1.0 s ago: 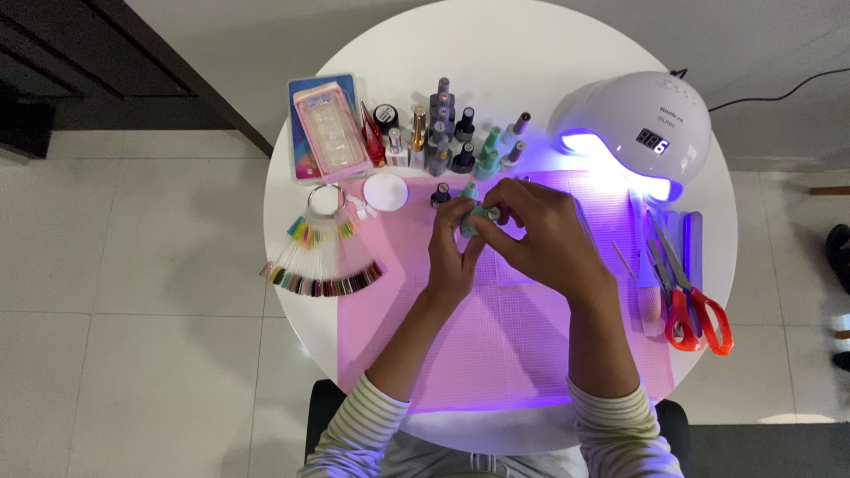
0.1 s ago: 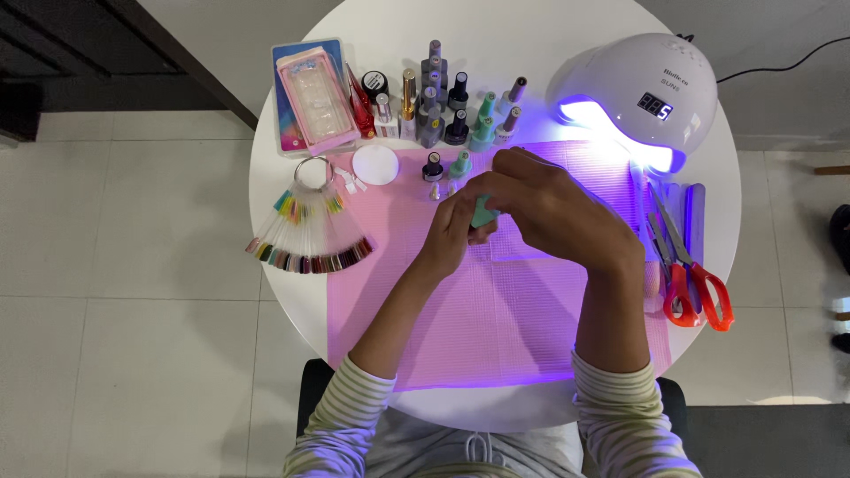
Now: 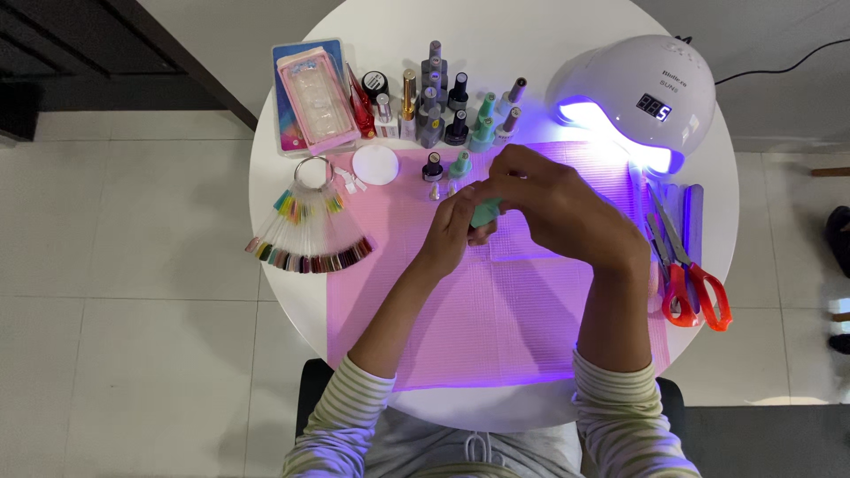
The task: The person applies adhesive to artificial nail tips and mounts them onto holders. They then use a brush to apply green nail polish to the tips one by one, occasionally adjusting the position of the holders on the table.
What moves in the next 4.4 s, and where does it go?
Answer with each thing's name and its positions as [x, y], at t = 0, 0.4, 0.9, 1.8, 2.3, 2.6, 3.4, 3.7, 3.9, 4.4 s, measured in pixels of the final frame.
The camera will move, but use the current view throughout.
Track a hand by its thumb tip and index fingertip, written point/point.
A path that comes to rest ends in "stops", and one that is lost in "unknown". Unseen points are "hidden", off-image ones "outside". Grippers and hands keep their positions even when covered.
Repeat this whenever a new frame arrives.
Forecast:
mint green nail polish bottle: [483, 212] [485, 211] [487, 213] [497, 219] [491, 215] [479, 204] [507, 98] [489, 91] [488, 94] [486, 98]
mint green polish brush cap: [502, 187] [510, 190] [535, 185] [524, 200] [509, 188] [501, 182] [534, 78] [499, 67] [496, 75] [491, 81]
left hand: [473, 189]/[495, 211] [475, 192]/[498, 212] [474, 188]/[500, 213] [486, 196]/[508, 220] [483, 199]/[505, 215] [462, 188]/[489, 205] [396, 172]/[424, 171] [386, 172]/[415, 170] [388, 170]/[416, 171] [395, 174]/[403, 154]
right hand: [494, 197]/[480, 203] [501, 207]/[503, 185] [525, 192]/[517, 181] [528, 212]/[520, 188] [501, 190]/[498, 169] [486, 189]/[492, 178] [525, 79]/[535, 67] [489, 73]/[497, 56] [489, 78]/[492, 76] [441, 172]/[435, 143]

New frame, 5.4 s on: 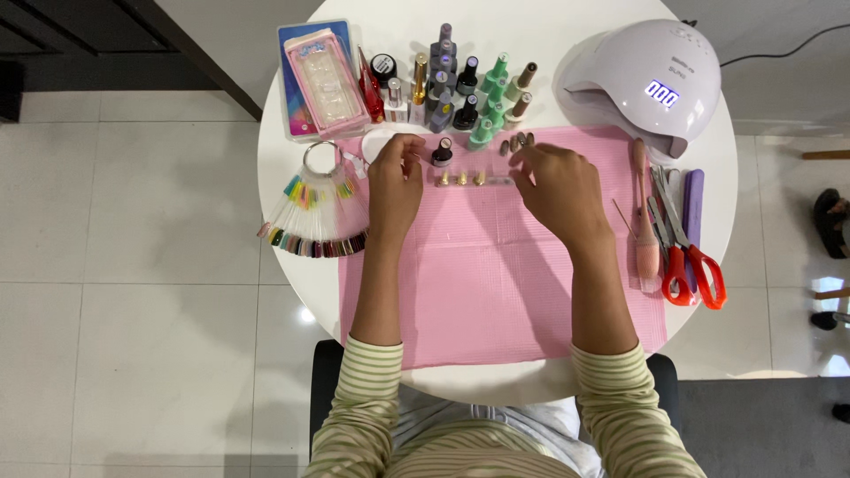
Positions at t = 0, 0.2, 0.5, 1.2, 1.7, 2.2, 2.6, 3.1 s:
gold nail tip on holder: hidden hidden hidden hidden hidden hidden [520, 171] [496, 180]
gold nail tip on holder: hidden hidden hidden hidden hidden hidden [542, 163] [520, 174]
left hand: [412, 162]/[423, 145] [417, 168]/[428, 149] [408, 163]/[421, 144] [596, 150]/[625, 116] [593, 141]/[585, 155] [586, 173]/[582, 166] [513, 235]/[525, 179] [489, 236]/[500, 187]
right hand: [515, 173]/[517, 168] [504, 191]/[501, 174] [533, 178]/[533, 162] [611, 166]/[622, 123] [594, 166]/[592, 162] [597, 183]/[597, 177] [572, 226]/[532, 175] [562, 231]/[511, 183]

